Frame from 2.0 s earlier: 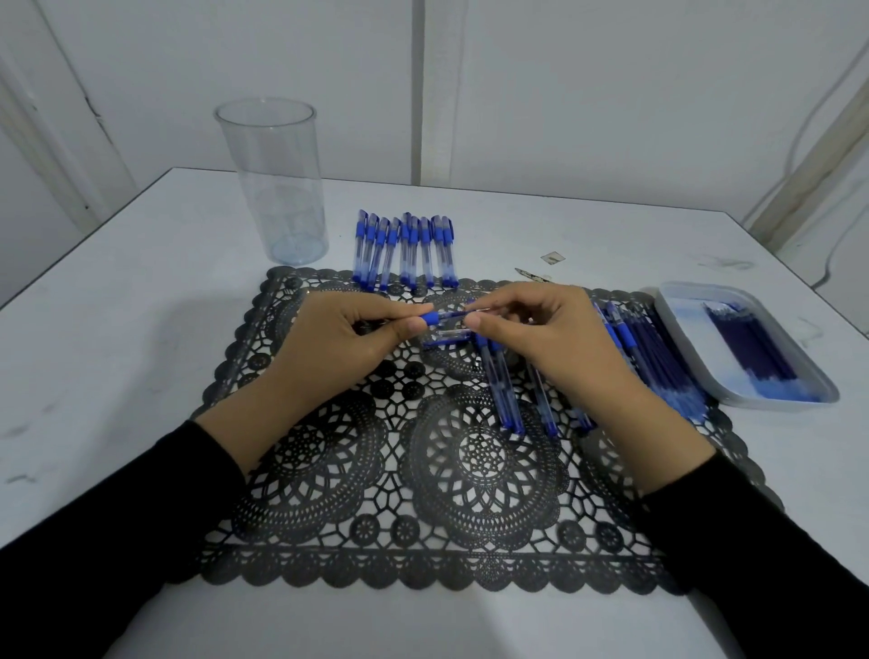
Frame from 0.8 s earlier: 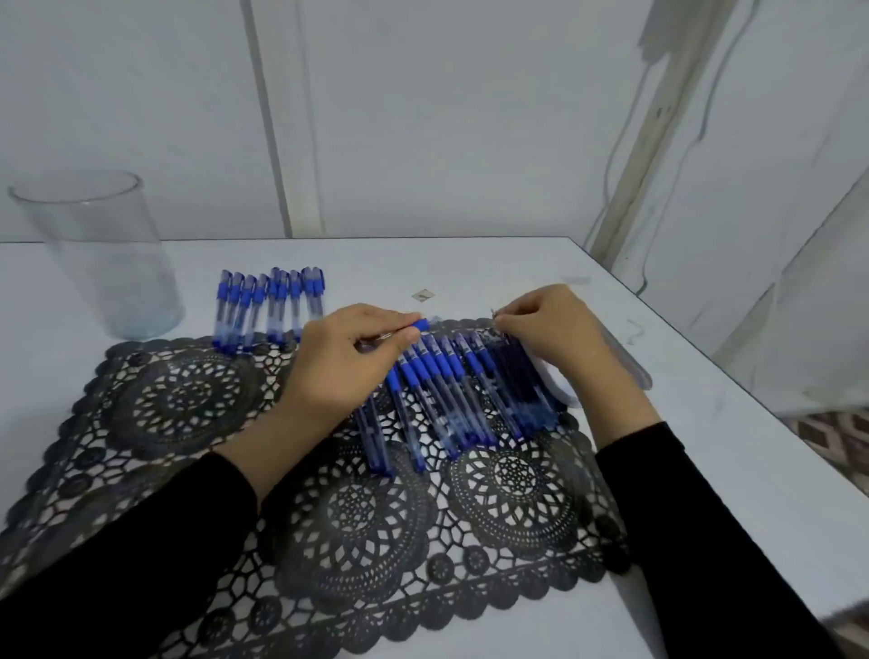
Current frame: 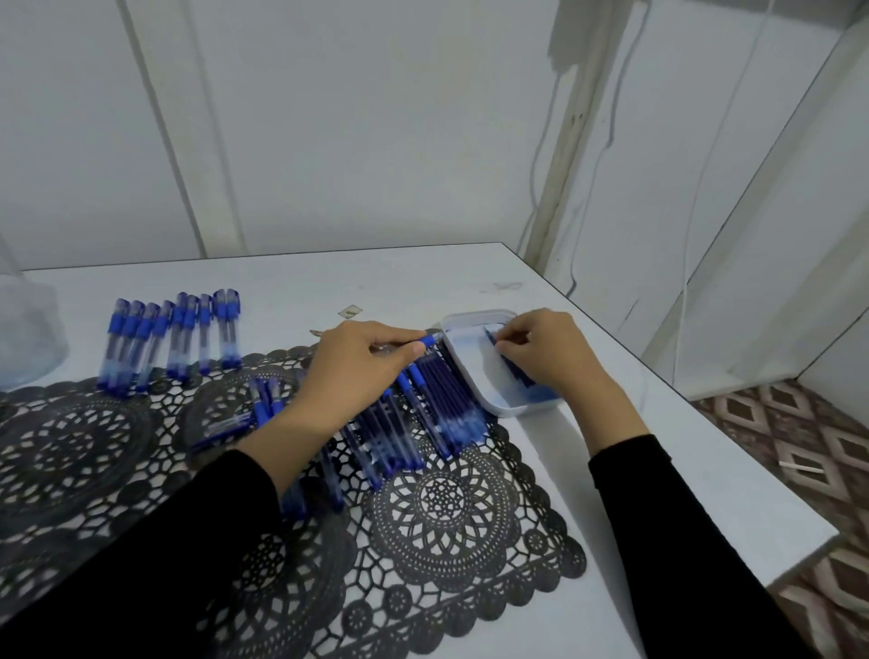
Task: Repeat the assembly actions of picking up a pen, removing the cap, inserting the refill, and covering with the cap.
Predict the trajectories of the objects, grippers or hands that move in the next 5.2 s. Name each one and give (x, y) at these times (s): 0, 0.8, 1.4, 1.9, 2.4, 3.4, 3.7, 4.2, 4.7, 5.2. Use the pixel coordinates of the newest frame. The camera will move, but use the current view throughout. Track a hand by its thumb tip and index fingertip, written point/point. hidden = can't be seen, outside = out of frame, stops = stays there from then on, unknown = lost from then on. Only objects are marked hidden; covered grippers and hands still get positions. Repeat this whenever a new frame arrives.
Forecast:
blue gel pen: (401, 347) (404, 351) (391, 336) (240, 380) (201, 395) (207, 405) (198, 402) (191, 402) (177, 405) (131, 433)
blue ink refill: (508, 359) (488, 350) (484, 330) (376, 316) (337, 321) (336, 332) (325, 329) (272, 359) (234, 376) hidden
left hand: (419, 342)/(425, 329) (421, 346)/(427, 334) (409, 329)/(417, 317) (256, 375)/(266, 345) (222, 385)/(229, 353) (229, 396)/(231, 359) (220, 392)/(222, 356) (214, 389)/(220, 354) (200, 394)/(207, 361) (160, 425)/(165, 392)
right hand: (503, 340)/(496, 343) (504, 353)/(483, 352) (483, 322)/(476, 307) (379, 320)/(377, 314) (345, 318)/(348, 315) (346, 328)/(348, 323) (338, 326)/(338, 322) (302, 348)/(301, 339) (249, 375)/(246, 367) (242, 442)/(225, 436)

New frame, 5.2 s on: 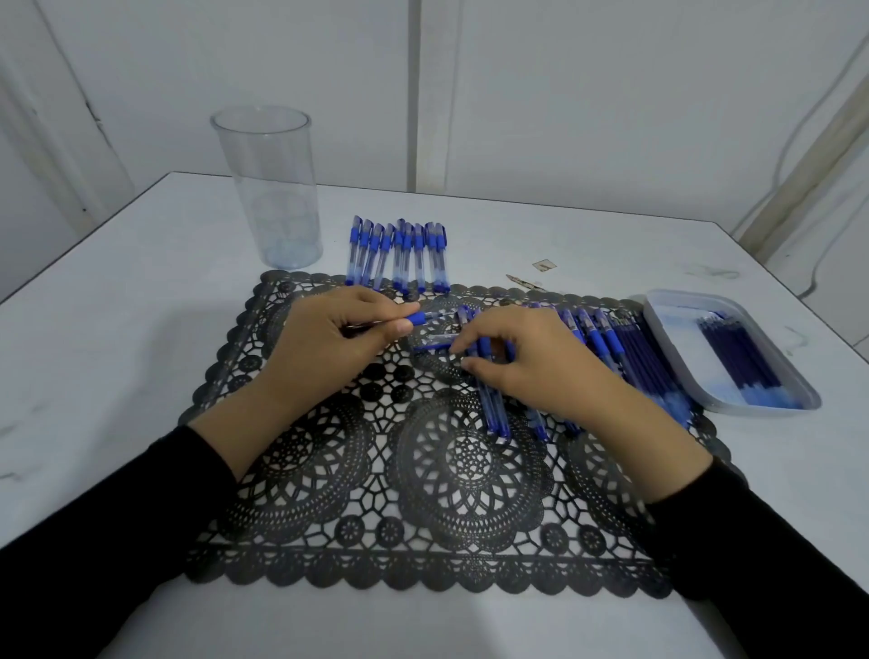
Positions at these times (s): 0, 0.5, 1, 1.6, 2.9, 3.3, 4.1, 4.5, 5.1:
blue gel pen: (384, 323) (384, 327) (385, 328) (392, 329) (400, 333) (401, 332) (400, 330) (384, 324) (368, 317)
clear pen cap with blue clip: (436, 344) (436, 344) (436, 344) (436, 344) (436, 344) (436, 344) (436, 344) (436, 344) (450, 324)
silver pen tip cone: hidden hidden (460, 361) (462, 320) (459, 327) (455, 324) (456, 323) (443, 317) (424, 306)
left hand: (405, 323)/(412, 297) (407, 326)/(414, 300) (408, 326)/(415, 300) (412, 330)/(419, 301) (418, 329)/(426, 298) (420, 325)/(425, 296) (419, 325)/(424, 294) (404, 322)/(411, 294) (389, 313)/(395, 287)
right hand: (462, 356)/(449, 347) (473, 358)/(455, 350) (473, 359)/(451, 353) (467, 324)/(473, 318) (457, 333)/(456, 320) (465, 316)/(465, 331) (461, 327)/(455, 310) (460, 316)/(451, 302) (456, 319)/(451, 316)

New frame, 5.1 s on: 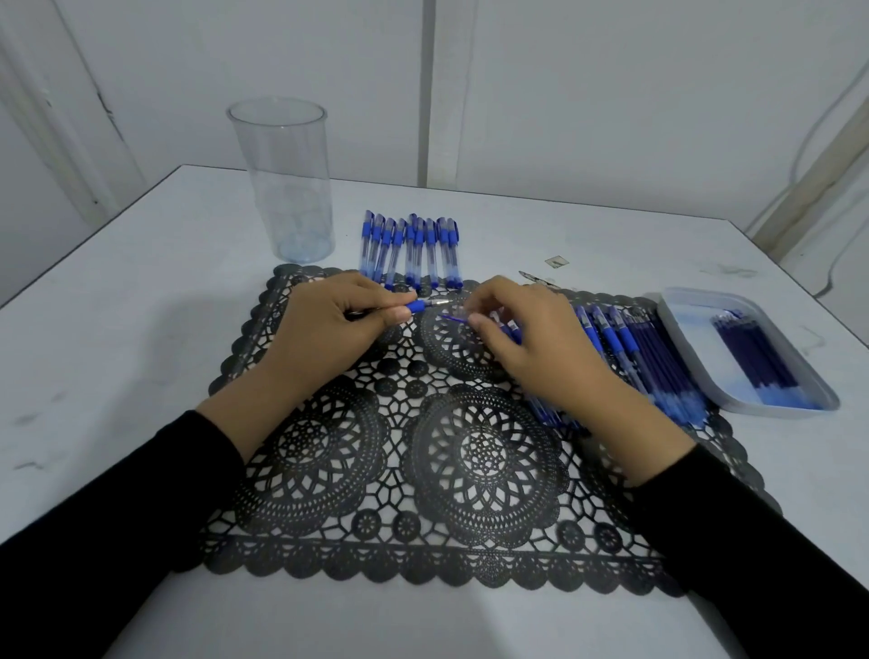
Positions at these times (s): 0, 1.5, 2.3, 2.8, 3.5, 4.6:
blue gel pen: (383, 311) (492, 354) (503, 379) stops
blue gel pen: (454, 253) (454, 253) (454, 253) (456, 251) (472, 246) (431, 314)
clear pen cap with blue clip: (464, 319) (478, 274) (473, 318) (473, 318) (473, 318) hidden
clear pen cap with blue clip: (451, 228) (451, 228) (451, 228) (453, 223) (458, 218) (483, 300)
left hand: (403, 308)/(410, 282) (396, 307)/(392, 268) (414, 277)/(416, 237) (418, 268)/(415, 238) (419, 248)/(421, 223) (448, 323)/(460, 278)
right hand: (471, 315)/(466, 311) (476, 268)/(468, 254) (477, 268)/(470, 269) (456, 245)/(449, 238) (480, 248)/(471, 237) (482, 306)/(479, 294)

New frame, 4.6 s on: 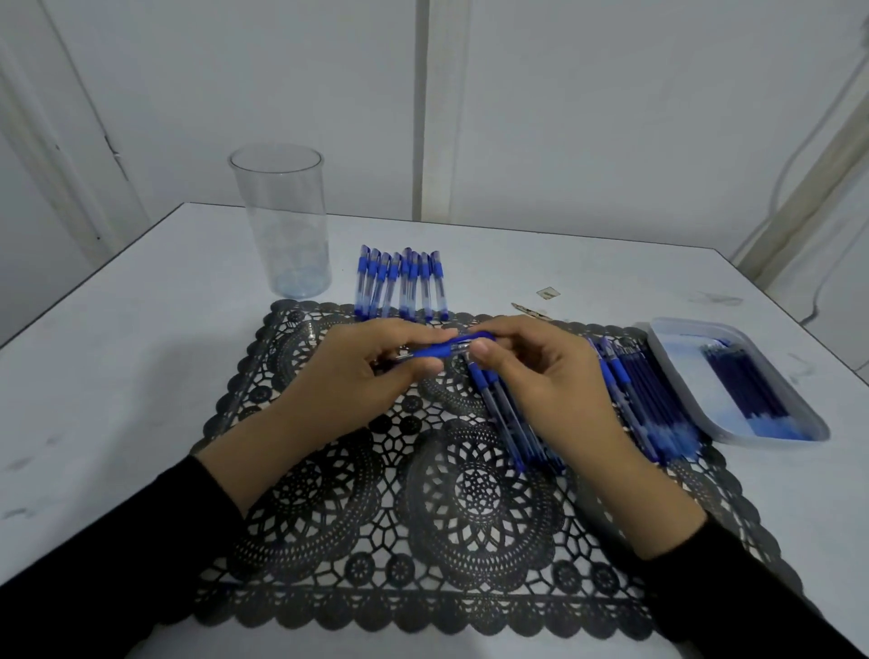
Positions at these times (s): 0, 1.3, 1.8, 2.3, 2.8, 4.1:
blue gel pen: (424, 353) (385, 353) (389, 341) (405, 362) (404, 360) (394, 361)
clear pen cap with blue clip: (474, 340) (481, 344) (446, 373) stops
silver pen tip cone: hidden hidden (435, 325) (451, 353) (459, 350) hidden
left hand: (440, 360)/(452, 316) (414, 343)/(434, 312) (410, 340)/(417, 317) (427, 364)/(433, 329) (428, 360)/(436, 329) (417, 365)/(425, 338)
right hand: (474, 344)/(470, 332) (487, 345)/(486, 340) (455, 375)/(446, 364) (449, 346)/(450, 358) (449, 353)/(450, 339) (466, 354)/(458, 348)

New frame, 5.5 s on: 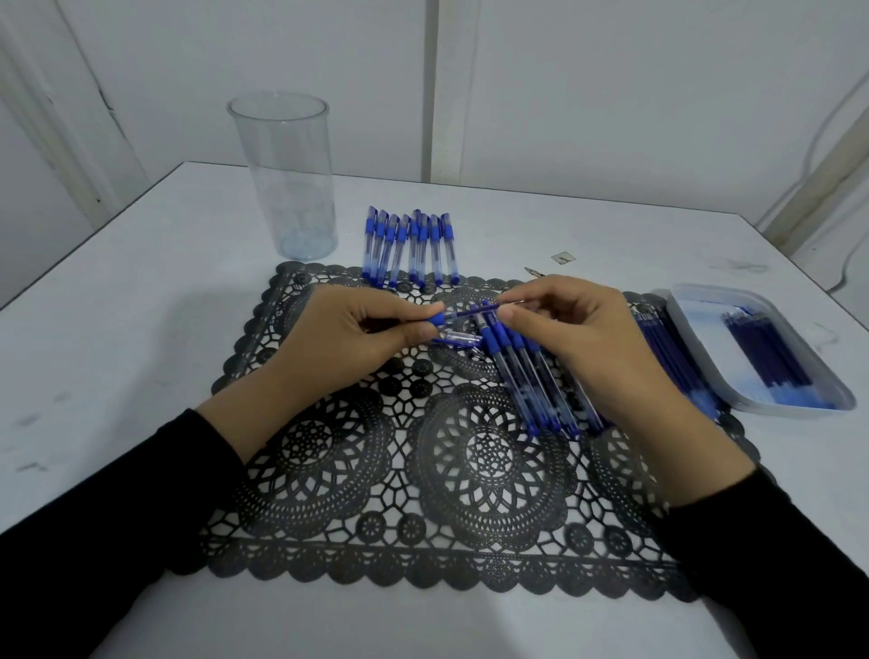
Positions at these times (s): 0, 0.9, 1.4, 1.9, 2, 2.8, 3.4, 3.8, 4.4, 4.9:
blue gel pen: (405, 322) (506, 305) (594, 310) (629, 311) (630, 313) (621, 310) (618, 308) (574, 290) (435, 313) (437, 319)
blue ink refill: (475, 310) (678, 333) (657, 357) hidden hidden hidden hidden hidden hidden hidden
blue ink refill: hidden hidden hidden hidden hidden (748, 350) (727, 331) (689, 280) (580, 259) (560, 268)
left hand: (432, 329)/(436, 294) (528, 312)/(540, 283) (624, 317)/(631, 298) (656, 316)/(668, 301) (659, 318)/(670, 304) (647, 315)/(656, 299) (647, 315)/(657, 297) (599, 297)/(615, 272) (459, 317)/(466, 279) (462, 322)/(466, 280)
right hand: (500, 314)/(497, 301) (687, 268)/(694, 268) (658, 304)/(656, 310) (759, 332)/(745, 332) (757, 336)/(741, 338) (753, 336)/(731, 340) (755, 337)/(724, 329) (686, 272)/(679, 254) (598, 253)/(598, 247) (584, 259)/(581, 258)

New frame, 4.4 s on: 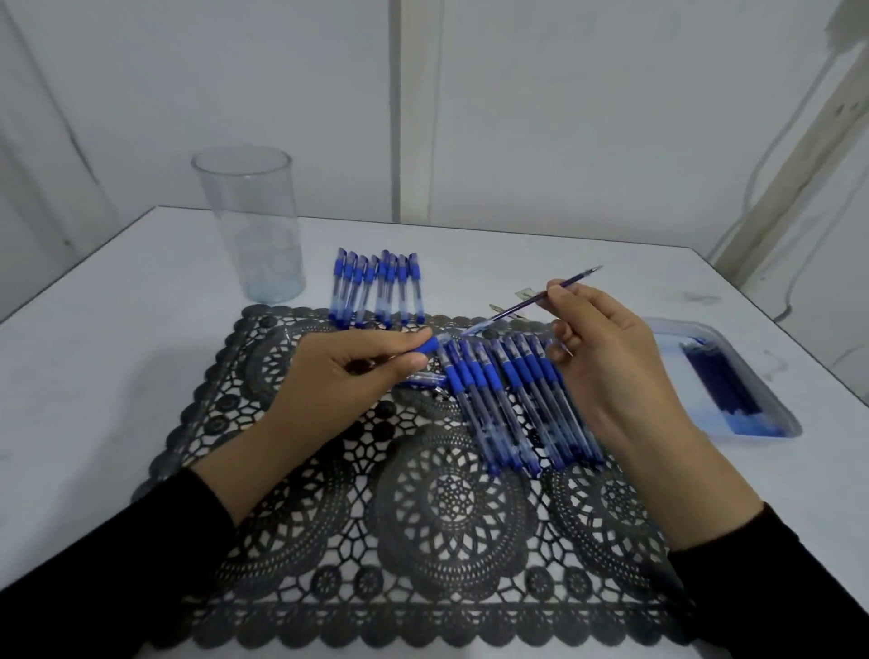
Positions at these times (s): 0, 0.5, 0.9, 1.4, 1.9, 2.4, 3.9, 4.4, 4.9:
blue gel pen: (394, 356) (395, 362) (395, 360) (394, 357) (395, 361) (381, 354) (373, 373) (382, 376) (380, 379)
blue ink refill: (532, 300) (514, 309) (512, 312) (491, 320) (462, 340) (434, 339) hidden hidden hidden
silver pen tip cone: hidden hidden hidden hidden hidden hidden (455, 353) (433, 367) (431, 369)
left hand: (418, 359)/(423, 322) (420, 365)/(423, 323) (418, 365)/(422, 323) (417, 360)/(420, 323) (419, 364)/(422, 326) (405, 358)/(408, 323) (395, 381)/(400, 343) (404, 384)/(407, 346) (402, 384)/(408, 346)
right hand: (548, 295)/(547, 289) (535, 300)/(533, 300) (535, 303)/(534, 302) (499, 323)/(500, 317) (487, 334)/(475, 326) (451, 362)/(452, 346) (458, 356)/(447, 345) (436, 356)/(441, 374) (437, 365)/(436, 374)

